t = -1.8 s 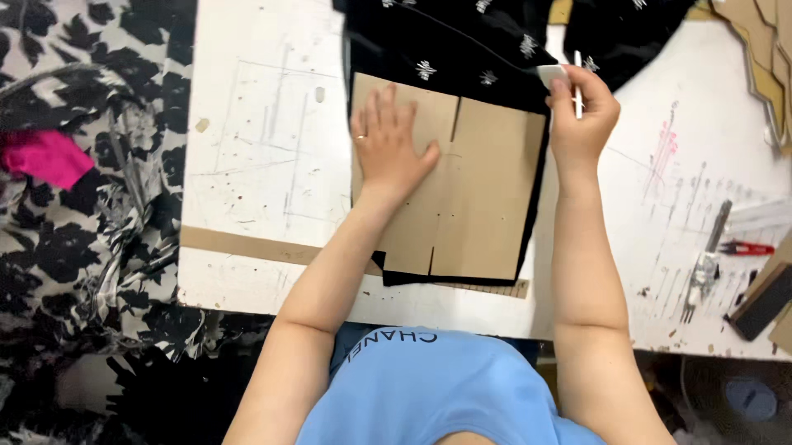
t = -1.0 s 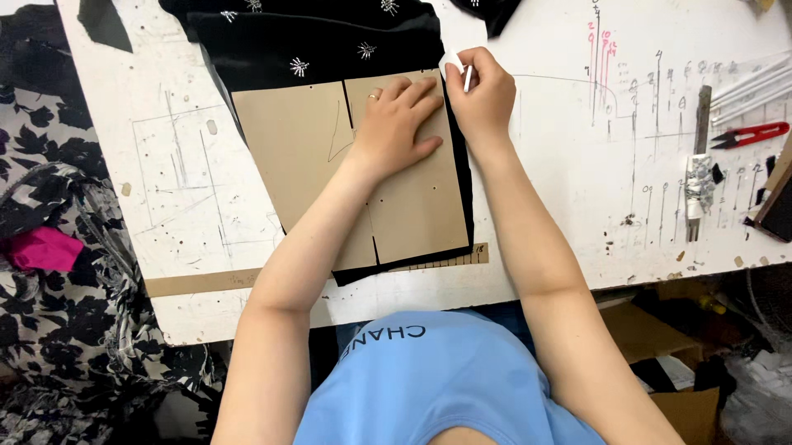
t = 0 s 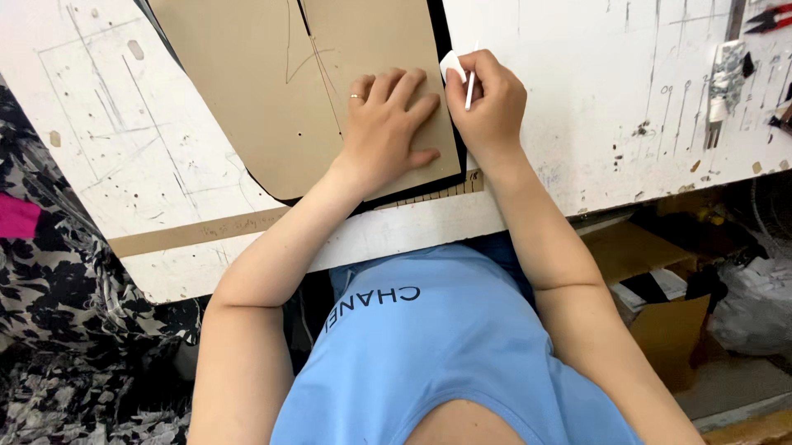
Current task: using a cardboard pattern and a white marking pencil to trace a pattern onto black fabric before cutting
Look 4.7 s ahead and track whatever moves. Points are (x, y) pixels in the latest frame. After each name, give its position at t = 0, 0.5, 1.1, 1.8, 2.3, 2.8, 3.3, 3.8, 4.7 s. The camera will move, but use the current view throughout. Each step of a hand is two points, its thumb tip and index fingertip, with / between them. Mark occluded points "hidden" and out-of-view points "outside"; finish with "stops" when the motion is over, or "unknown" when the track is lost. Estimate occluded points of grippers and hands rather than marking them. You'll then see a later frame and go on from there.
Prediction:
white marking pencil: (471, 82) (492, 198) (331, 211) (418, 189) (458, 174) (374, 162) (295, 207) (291, 181) (282, 180)
flat white tailor's chalk: (450, 66) (472, 190) (304, 228) (394, 201) (434, 185) (343, 187) (306, 200) (276, 210) (263, 204)
left hand: (432, 154)/(428, 107) (424, 156)/(421, 101) (311, 190)/(316, 148) (336, 199)/(338, 154) (386, 179)/(400, 176) (380, 178)/(386, 166) (369, 172)/(362, 154) (374, 170)/(375, 158) (362, 176)/(362, 165)
right hand: (456, 77)/(462, 82) (474, 191)/(476, 195) (320, 218)/(320, 222) (405, 190)/(407, 196) (442, 182)/(444, 183) (364, 172)/(352, 170) (296, 203)/(302, 214) (298, 180)/(293, 192) (286, 197)/(283, 195)

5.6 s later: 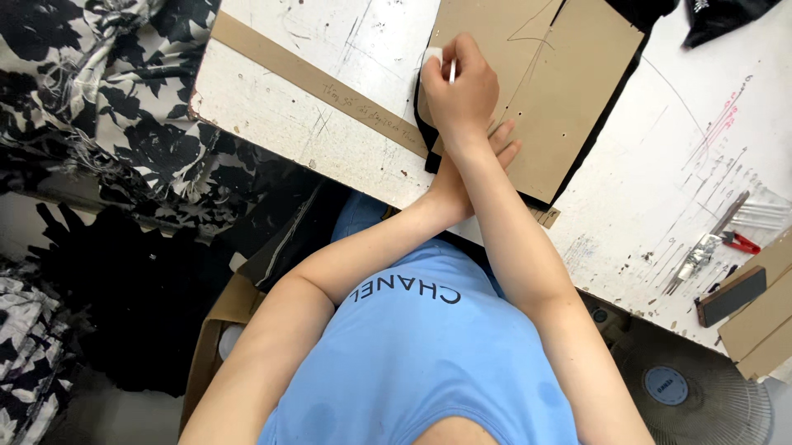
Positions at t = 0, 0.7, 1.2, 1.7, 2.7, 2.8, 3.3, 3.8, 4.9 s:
brown cardboard pattern: (535, 68) (535, 68) (593, 92) (750, 162) stops
white marking pencil: (452, 70) (643, 145) (684, 159) hidden hidden hidden (711, 37) outside (636, 71)
flat white tailor's chalk: (432, 57) (647, 136) hidden hidden (646, 165) stops
black fabric piece with silver motifs: (613, 105) (613, 105) (505, 24) (615, 24) outside hidden hidden hidden hidden
black fabric piece with silver motifs: hidden hidden hidden hidden outside outside outside outside (685, 44)
left hand: (494, 163)/(511, 144) (499, 177)/(515, 142) (484, 158)/(495, 118) (600, 202)/(604, 199) (551, 13)/outside (539, 36)/outside outside outside outside
right hand: (439, 63)/(448, 71) (635, 140)/(670, 134) (654, 138)/(671, 138) (644, 212)/(707, 171) outside outside (670, 30)/(692, 21) outside (608, 81)/(625, 68)

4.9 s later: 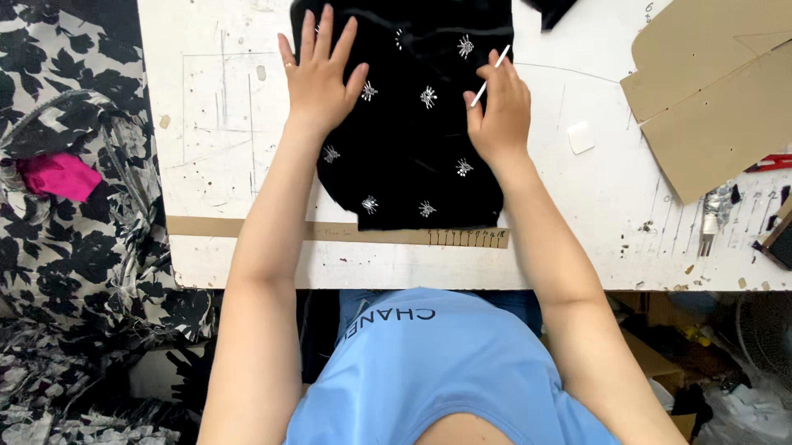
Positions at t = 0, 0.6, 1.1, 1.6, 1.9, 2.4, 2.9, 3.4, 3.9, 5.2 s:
brown cardboard pattern: (715, 93) (715, 93) (680, 92) (537, 155) (382, 176) (383, 163) (382, 164) (374, 154) (392, 116) (396, 120)
white marking pencil: (490, 77) (776, 170) (702, 159) (607, 146) (537, 137) (505, 139) (505, 145) (506, 149) (503, 138) hidden
black fabric piece with silver motifs: (411, 105) (357, 242) stops
left hand: (370, 68)/(357, 22) (448, 200)/(454, 160) (416, 241)/(422, 220) (339, 213)/(342, 196) (303, 166)/(307, 144) (328, 174)/(308, 143) (371, 201)/(357, 179) (383, 211)/(395, 206) (391, 212)/(402, 193) (388, 215)/(396, 200)
right hand: (472, 97)/(479, 80) (770, 145)/outside (744, 134)/(761, 130) (668, 120)/(684, 111) (513, 123)/(520, 124) (482, 130)/(488, 129) (481, 135)/(485, 131) (481, 136)/(487, 133) (480, 131)/(497, 109) (377, 16)/(390, 34)

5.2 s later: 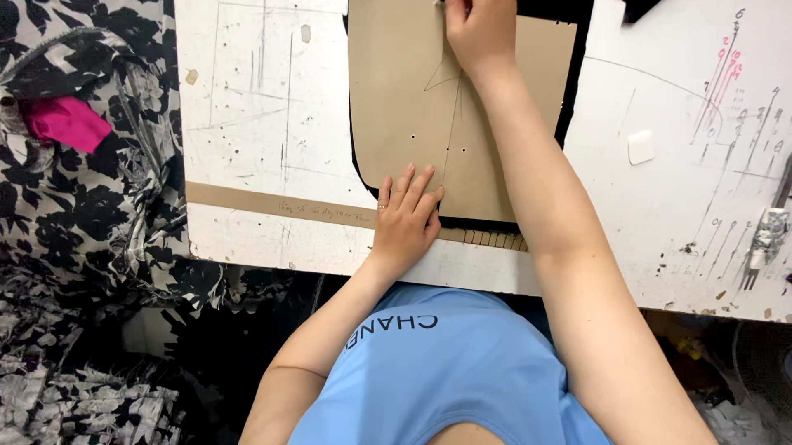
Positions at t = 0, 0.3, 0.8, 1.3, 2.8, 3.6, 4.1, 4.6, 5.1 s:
white marking pencil: hidden (432, 75) (424, 134) (480, 138) (600, 69) (579, 19) (588, 27) (683, 147) (630, 92)
flat white tailor's chalk: (640, 147) (640, 147) (640, 147) (640, 147) (640, 147) (640, 147) (640, 147) (640, 148) (596, 69)
left hand: (429, 211)/(440, 197) (427, 209)/(439, 195) (433, 211)/(440, 195) (433, 213)/(440, 194) (432, 195)/(438, 188) (537, 102)/(537, 70) (537, 104)/(550, 63) (534, 133)/(552, 65) (531, 135)/(559, 60)
right hand: outside/(463, 13) (437, 68)/(428, 63) (414, 132)/(427, 135) (470, 141)/(467, 139) (584, 67)/(578, 63) (577, 21)/(571, 26) (584, 26)/(579, 24) (663, 140)/(677, 125) (617, 73)/(613, 72)

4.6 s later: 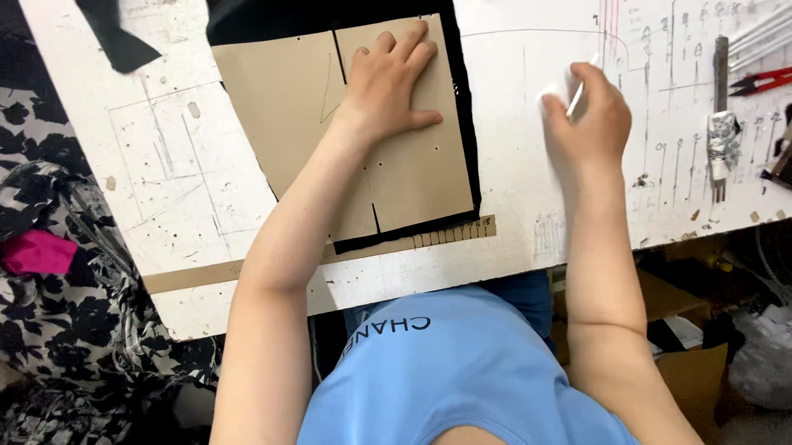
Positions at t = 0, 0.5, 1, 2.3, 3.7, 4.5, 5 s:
white marking pencil: (579, 90) (507, 56) (466, 29) (506, 224) (454, 215) (427, 165) (490, 182)
flat white tailor's chalk: (552, 99) (478, 39) (449, 21) (489, 210) (444, 212) (419, 156) (485, 173)
left hand: (439, 121)/(428, 53) (437, 125)/(433, 46) (440, 125)/(439, 43) (429, 199)/(431, 151) (357, 229)/(397, 218) (376, 230)/(388, 225) (370, 232)/(394, 224)
right hand: (557, 89)/(567, 70) (487, 42)/(483, 42) (455, 20)/(465, 31) (488, 218)/(488, 214) (443, 215)/(442, 222) (408, 174)/(410, 176) (478, 183)/(483, 180)

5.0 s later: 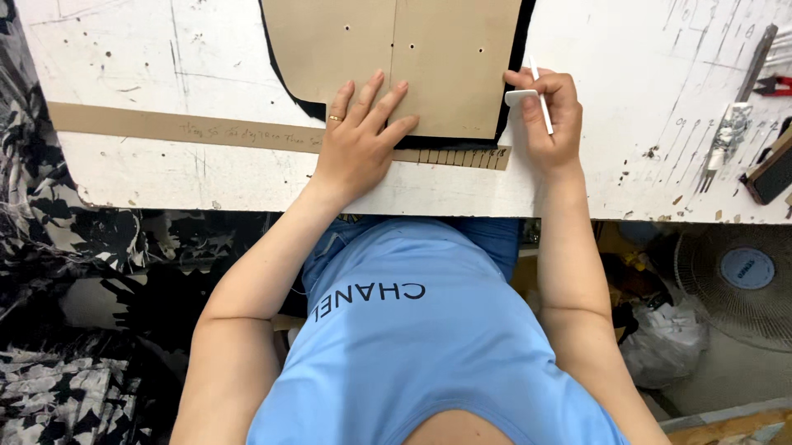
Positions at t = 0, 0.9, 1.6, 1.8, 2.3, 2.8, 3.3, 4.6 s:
white marking pencil: (541, 96) (547, 8) outside outside outside outside outside (317, 80)
flat white tailor's chalk: (520, 96) (524, 5) outside outside outside outside outside hidden
left hand: (379, 126)/(410, 124) (389, 126)/(418, 115) (388, 129)/(416, 117) (389, 129)/(418, 115) (386, 126)/(416, 114) (387, 126)/(416, 114) (388, 123)/(417, 110) (434, 138)/(423, 99)
right hand: (527, 93)/(532, 92) (533, 7)/(530, 14) outside outside outside outside outside (334, 81)/(341, 95)

